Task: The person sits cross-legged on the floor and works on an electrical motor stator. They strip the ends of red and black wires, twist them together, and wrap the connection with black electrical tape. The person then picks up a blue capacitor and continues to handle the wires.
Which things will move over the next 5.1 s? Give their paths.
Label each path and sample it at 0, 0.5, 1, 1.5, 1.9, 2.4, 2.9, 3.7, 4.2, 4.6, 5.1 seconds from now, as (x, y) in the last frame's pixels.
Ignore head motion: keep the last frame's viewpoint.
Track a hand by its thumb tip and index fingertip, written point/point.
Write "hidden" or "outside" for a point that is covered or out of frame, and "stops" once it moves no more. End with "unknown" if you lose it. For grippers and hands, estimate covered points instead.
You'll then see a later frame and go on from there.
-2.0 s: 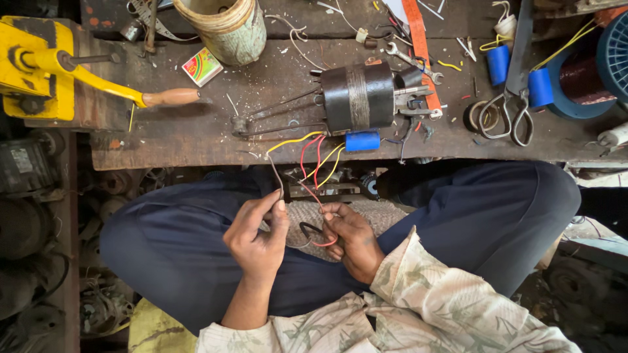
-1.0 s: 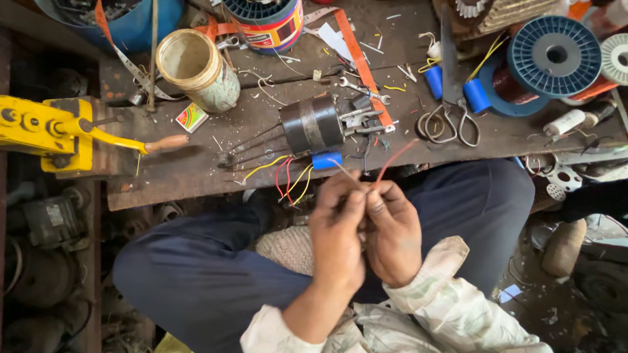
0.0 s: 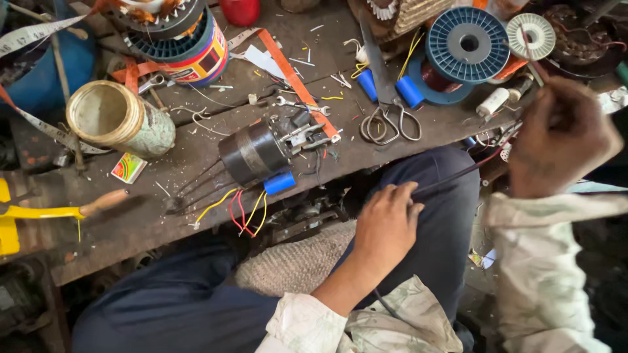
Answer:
black power cable with red and black leads: (451, 179) (439, 168) (431, 166) (398, 173) (362, 193) stops
roll of black electrical tape: (373, 128) (373, 128) (373, 128) (373, 128) (373, 128) (366, 129) (328, 181) hidden hidden (293, 196) (280, 212)
blue capacitor with yellow leads: (280, 183) (280, 183) (280, 183) (280, 183) (280, 183) (280, 183) (257, 202) (261, 201) (264, 196) (265, 196) (261, 192)
left hand: (420, 207)/(413, 185) (407, 207)/(414, 199) (409, 215)/(414, 206) (399, 217)/(390, 209) (344, 241)/(335, 228) (234, 246)/(221, 239) (219, 246)/(211, 251) (245, 215)/(234, 213) (252, 214)/(245, 199) (257, 218)/(242, 194) (254, 209)/(248, 209)
right hand: (549, 107)/(546, 95) (529, 57)/(539, 59) (489, 48)/(496, 46) (496, 96)/(497, 91) (349, 156)/(350, 142) (361, 152)/(359, 141) (319, 215)/(320, 193) (337, 271)/(323, 247) (315, 259)/(312, 240) (285, 214)/(284, 199) (281, 229)/(278, 219)

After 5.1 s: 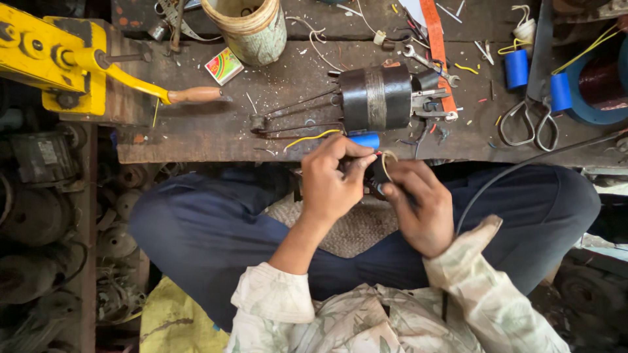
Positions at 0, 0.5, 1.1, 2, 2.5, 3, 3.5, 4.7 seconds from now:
roll of black electrical tape: (382, 170) (380, 186) (382, 163) (398, 159) (401, 178) (403, 171) (388, 171) (462, 141)
blue capacitor with yellow leads: (364, 141) (367, 144) (368, 147) (374, 144) (372, 140) (369, 143) (371, 150) (376, 148)
left hand: (370, 156)/(366, 153) (367, 165)/(366, 160) (370, 168)/(369, 164) (381, 170)/(379, 165) (377, 171)/(378, 165) (386, 179)/(388, 161) (384, 188)/(385, 159) (365, 177)/(364, 168)
right hand: (386, 187)/(387, 176) (410, 201)/(408, 173) (393, 193)/(423, 136) (405, 195)/(445, 143) (420, 205)/(455, 134) (404, 190)/(430, 142) (415, 182)/(426, 146) (468, 132)/(484, 105)

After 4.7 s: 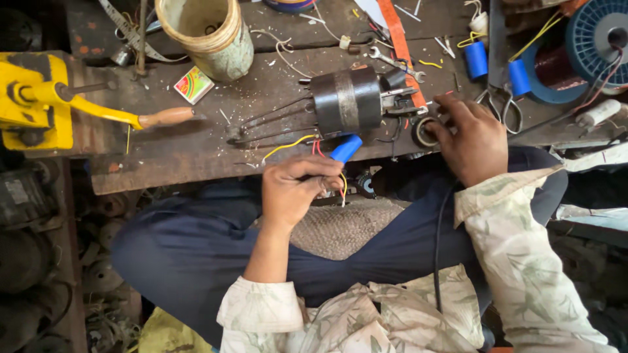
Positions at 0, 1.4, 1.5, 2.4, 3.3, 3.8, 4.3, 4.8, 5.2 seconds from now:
black power cable with red and black leads: (446, 196) (446, 196) (446, 196) (446, 196) (503, 142) (516, 155) (408, 191) (327, 207) (317, 211)
blue capacitor with yellow leads: (345, 149) (313, 178) (339, 181) (388, 137) (369, 136) stops
left hand: (336, 178)/(334, 170) (297, 177)/(278, 171) (300, 176)/(280, 165) (319, 177)/(311, 169) (309, 185)/(312, 182) (302, 237)/(293, 235) (308, 239)/(319, 221) (326, 263)/(333, 255) (325, 255)/(333, 251)
right hand: (429, 124)/(439, 96) (414, 182)/(422, 170) (358, 208)/(365, 177) (380, 170)/(368, 139) (611, 101)/(588, 105) (627, 134)/(602, 137) (346, 253)/(358, 247) (348, 258)/(348, 248) (340, 247)/(332, 245)

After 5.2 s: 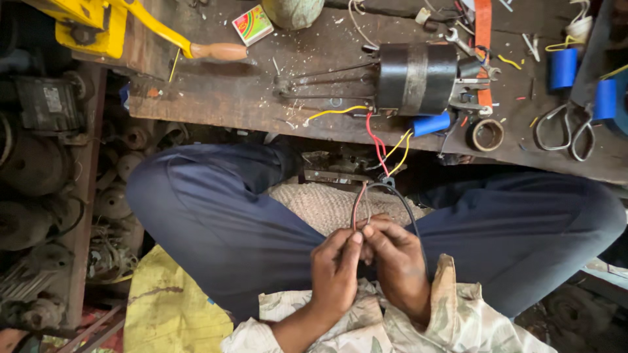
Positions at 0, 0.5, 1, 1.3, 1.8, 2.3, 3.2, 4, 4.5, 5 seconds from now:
black power cable with red and black leads: (381, 186) (360, 187) (359, 188) (360, 185) (358, 188) (356, 189) (355, 188) (353, 184) (357, 186) (350, 183)
left hand: (357, 236)/(365, 235) (304, 182)/(303, 167) (304, 185)/(302, 170) (297, 187)/(295, 173) (301, 189)/(298, 175) (304, 192)/(303, 175) (302, 199)/(303, 187) (320, 213)/(321, 202) (333, 226)/(334, 215) (323, 212)/(322, 206)
right hand: (371, 233)/(363, 229) (403, 229)/(400, 215) (399, 224)/(394, 213) (397, 225)/(393, 214) (397, 226)/(391, 215) (395, 224)/(389, 214) (394, 225)/(392, 211) (388, 225)/(389, 208) (394, 223)/(399, 206) (382, 221)/(384, 212)

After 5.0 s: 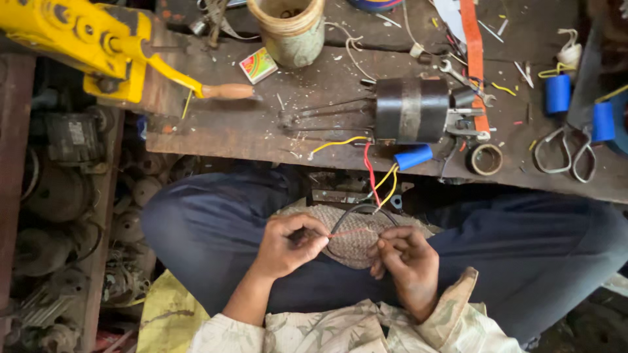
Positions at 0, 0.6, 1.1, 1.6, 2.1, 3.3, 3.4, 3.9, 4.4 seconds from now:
black power cable with red and black leads: (351, 210) (344, 223) (352, 215) (349, 212) (345, 217) (337, 220) stops
left hand: (325, 240)/(324, 234) (332, 242)/(335, 236) (342, 248)/(342, 241) (338, 245)/(338, 237) (338, 248)/(336, 240) (291, 191)/(294, 190) (294, 193)/(295, 191) (295, 193)/(297, 191) (288, 194)/(290, 193)
right hand: (383, 246)/(385, 237) (384, 232)/(381, 232) (391, 231)/(387, 232) (390, 230)/(386, 231) (391, 231)/(387, 232) (393, 228)/(392, 228) (392, 228)/(391, 228) (391, 231)/(390, 230) (393, 238)/(393, 235)

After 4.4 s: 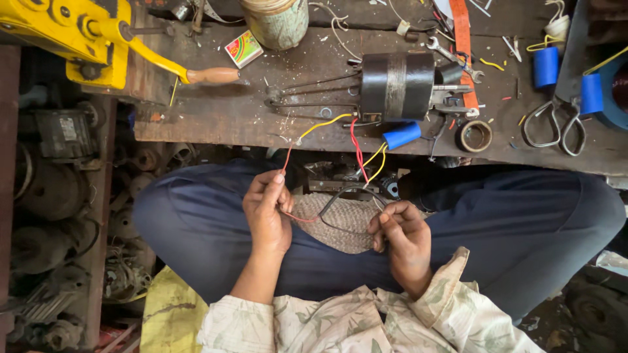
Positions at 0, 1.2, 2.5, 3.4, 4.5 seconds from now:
black power cable with red and black leads: (332, 201) (330, 202) (330, 204) (355, 197) (451, 291)
left hand: (279, 178)/(281, 176) (281, 178)/(283, 176) (285, 182)/(286, 177) (295, 216)/(302, 210) (557, 221)/(561, 176)
right hand: (386, 218)/(386, 215) (382, 214)/(380, 212) (379, 209)/(377, 207) (427, 220)/(414, 212) outside

